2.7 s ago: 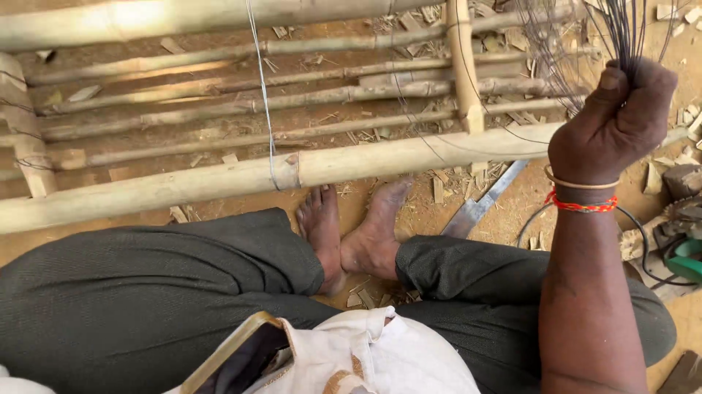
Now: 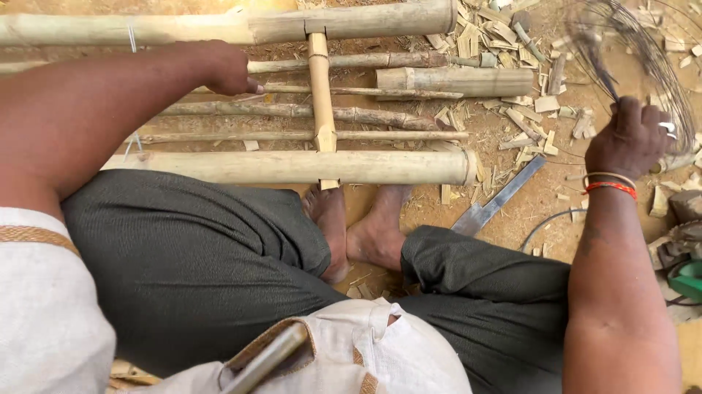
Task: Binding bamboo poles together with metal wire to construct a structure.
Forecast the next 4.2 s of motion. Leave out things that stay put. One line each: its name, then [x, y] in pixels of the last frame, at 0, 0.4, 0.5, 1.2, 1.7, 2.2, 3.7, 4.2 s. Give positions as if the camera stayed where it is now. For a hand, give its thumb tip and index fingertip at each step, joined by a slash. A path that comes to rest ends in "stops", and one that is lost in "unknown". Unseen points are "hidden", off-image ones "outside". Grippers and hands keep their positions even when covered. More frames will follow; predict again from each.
bamboo ladder-like frame: [258, 101] [265, 103] [266, 101] [261, 90] [251, 87] [272, 57] stops
coil of thin metal wire: [631, 82] [639, 81] [642, 80] [642, 80] [642, 80] [642, 80] [625, 73] [556, 112]
short thick bamboo log: [455, 82] [455, 82] [442, 80] [423, 95] [430, 87] stops
left hand: [262, 96]/[235, 82] [258, 97]/[237, 82] [262, 91]/[233, 82] [249, 75]/[213, 73] [231, 62]/[211, 51] [248, 194]/[227, 159] [313, 193]/[299, 143] [378, 186]/[373, 144]

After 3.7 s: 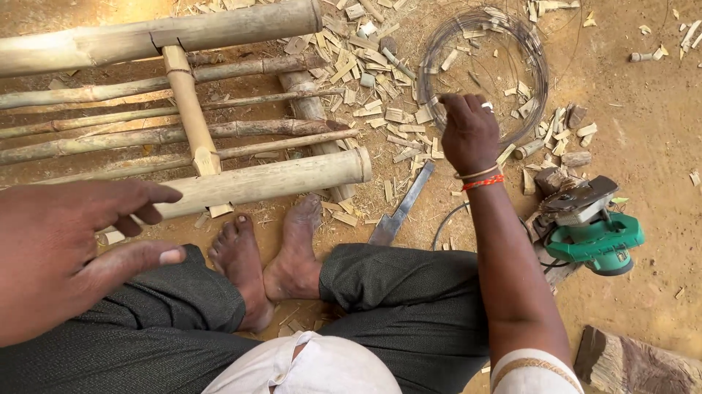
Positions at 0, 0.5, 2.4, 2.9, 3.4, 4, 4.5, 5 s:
coil of thin metal wire: [483, 82] [433, 123] hidden hidden [448, 95] [427, 126] [443, 136] [452, 132]
cut length of thin wire: hidden hidden hidden hidden hidden hidden [415, 72] [462, 75]
left hand: [183, 253]/[165, 200] [260, 229]/[253, 185] [219, 183]/[215, 160] [345, 41]/[336, 31] [437, 10]/[435, 21] outside/[507, 10] outside [462, 81]/[453, 69]
right hand: [451, 108]/[443, 107] [347, 163]/[323, 141] unknown

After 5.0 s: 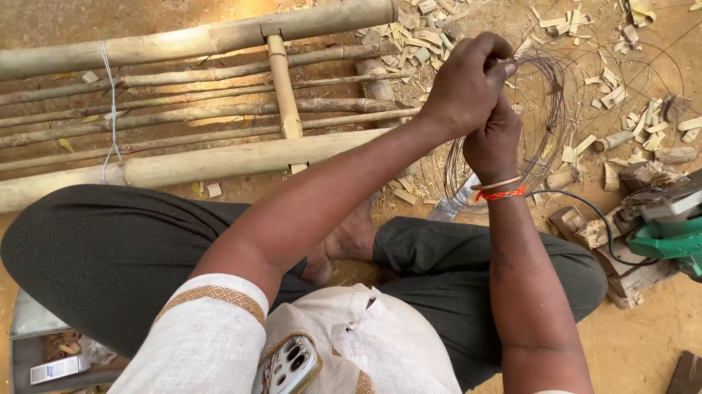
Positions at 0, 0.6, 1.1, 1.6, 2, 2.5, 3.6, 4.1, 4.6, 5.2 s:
coil of thin metal wire: [510, 131] [539, 126] [502, 124] [492, 118] stops
cut length of thin wire: [513, 60] [477, 43] [385, 42] [366, 40] [391, 71] [416, 95] [318, 54] [373, 69] [370, 79] [343, 101]
left hand: [511, 63]/[503, 54] [476, 53]/[487, 54] [385, 42]/[399, 41] [358, 32]/[374, 33] [347, 29]/[354, 33] [395, 11]/[381, 45] [311, 42]/[320, 47] unknown
right hand: [468, 104]/[467, 95] [502, 76]/[500, 83] [429, 151]/[453, 115] [438, 139]/[436, 123] [455, 130]/[445, 120] [442, 132]/[440, 130] [403, 158]/[409, 113] [393, 82]/[380, 64] [432, 103]/[424, 88] [400, 99]/[402, 102]

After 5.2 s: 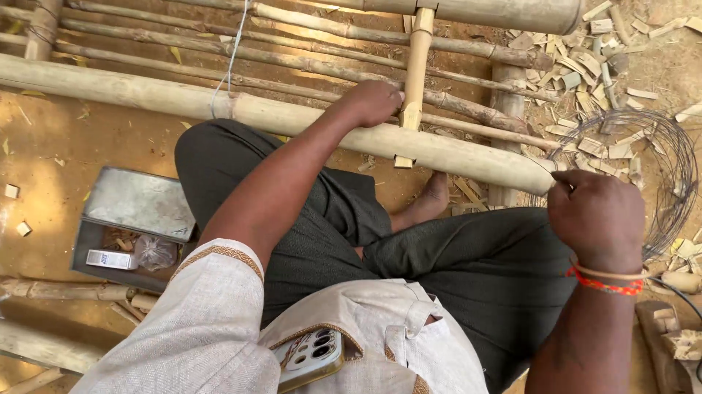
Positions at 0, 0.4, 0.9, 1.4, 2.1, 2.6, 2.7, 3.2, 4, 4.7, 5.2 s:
cut length of thin wire: [483, 137] [457, 125] [455, 121] [448, 84] [446, 115] [449, 118] [450, 119] [448, 117] [447, 116] [451, 113] [452, 125]
left hand: [402, 95]/[391, 105] [404, 106]/[392, 123] [426, 92]/[420, 93] [441, 67]/[436, 73] [422, 114]/[425, 114] [420, 123]/[416, 128] [419, 123]/[417, 128] [420, 123]/[419, 127] [414, 130]/[414, 133] [438, 100]/[432, 104] [440, 103]/[435, 104]
right hand: [555, 181]/[553, 180] [503, 142]/[500, 139] [481, 137]/[477, 139] [465, 92]/[460, 95] [504, 125]/[510, 120] [508, 117]/[507, 128] [513, 117]/[517, 128] [504, 128]/[511, 128] [458, 139]/[470, 147] [507, 144]/[535, 160] [499, 162]/[510, 175]

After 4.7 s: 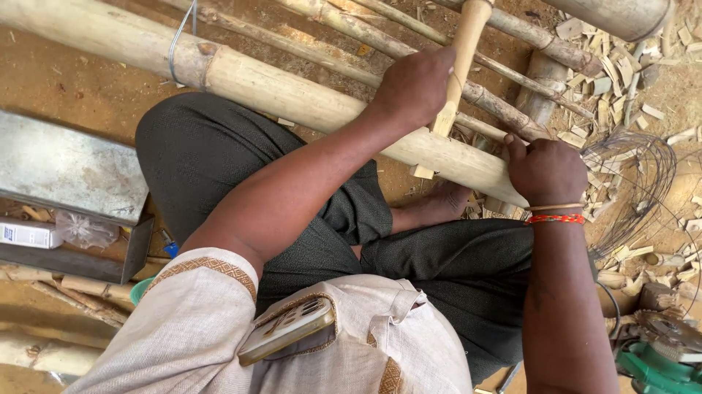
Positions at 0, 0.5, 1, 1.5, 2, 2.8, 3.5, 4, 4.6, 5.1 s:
cut length of thin wire: [458, 88] [453, 99] [452, 107] [462, 100] [454, 93] [450, 107] [451, 122] [445, 124] [450, 131] [450, 130]
left hand: [450, 72]/[441, 74] [451, 76]/[444, 75] [450, 77]/[448, 73] [455, 74]/[454, 80] [463, 94]/[461, 81] [449, 79]/[448, 86] [463, 126]/[455, 117] [446, 109]/[431, 112] [467, 102]/[436, 122] [469, 100]/[439, 127]
right hand: [506, 138]/[527, 157] [490, 149]/[492, 158] [508, 176]/[525, 192] [491, 148]/[492, 171] [475, 48]/[480, 67] [462, 111]/[466, 123] [448, 130]/[464, 146] [447, 152]/[450, 152] [450, 143]/[446, 145] [451, 131]/[449, 148]

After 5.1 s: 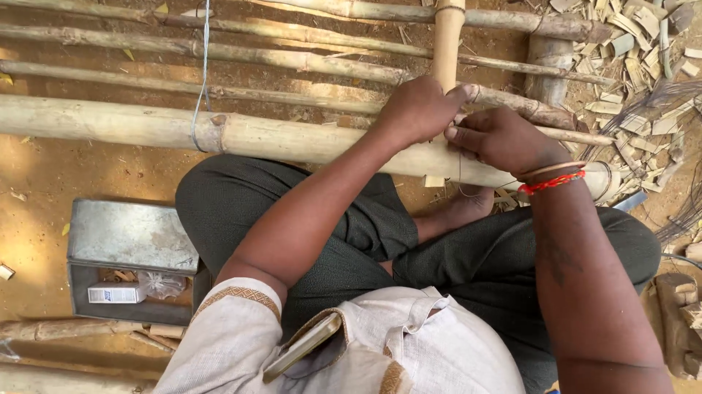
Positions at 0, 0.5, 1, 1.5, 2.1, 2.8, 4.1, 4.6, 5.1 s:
cut length of thin wire: [455, 129] [460, 112] [454, 115] [446, 118] [458, 121] [498, 126] [431, 103] stops
left hand: [463, 96]/[442, 130] [434, 123]/[430, 119] [437, 120]/[432, 122] [443, 120]/[430, 123] [450, 119]/[429, 124] [507, 100]/[505, 122] [427, 22]/[429, 34] [455, 54]/[418, 93] [454, 54]/[415, 95]
right hand: [456, 129]/[462, 145] [472, 113]/[470, 123] [467, 125]/[472, 130] [453, 120]/[463, 130] [500, 114]/[501, 130] [511, 112]/[505, 134] [542, 140]/[536, 130] [544, 106]/[539, 107] [548, 101]/[544, 93]

